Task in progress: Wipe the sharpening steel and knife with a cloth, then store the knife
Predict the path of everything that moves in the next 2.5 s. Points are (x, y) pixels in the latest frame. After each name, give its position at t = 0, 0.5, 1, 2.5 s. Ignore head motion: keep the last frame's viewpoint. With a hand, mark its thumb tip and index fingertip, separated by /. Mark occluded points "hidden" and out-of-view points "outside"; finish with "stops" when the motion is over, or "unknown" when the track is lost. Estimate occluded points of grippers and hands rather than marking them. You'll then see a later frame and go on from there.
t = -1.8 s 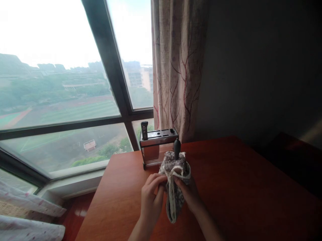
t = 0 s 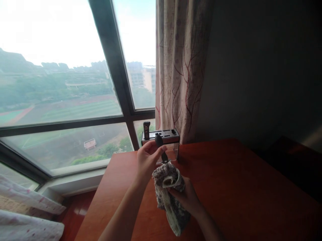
black-handled sharpening steel: (160, 145) (163, 151) (163, 150) (167, 153)
left hand: (166, 148)/(162, 144) (171, 151)/(165, 151) (166, 152)/(165, 148) (172, 157)/(172, 151)

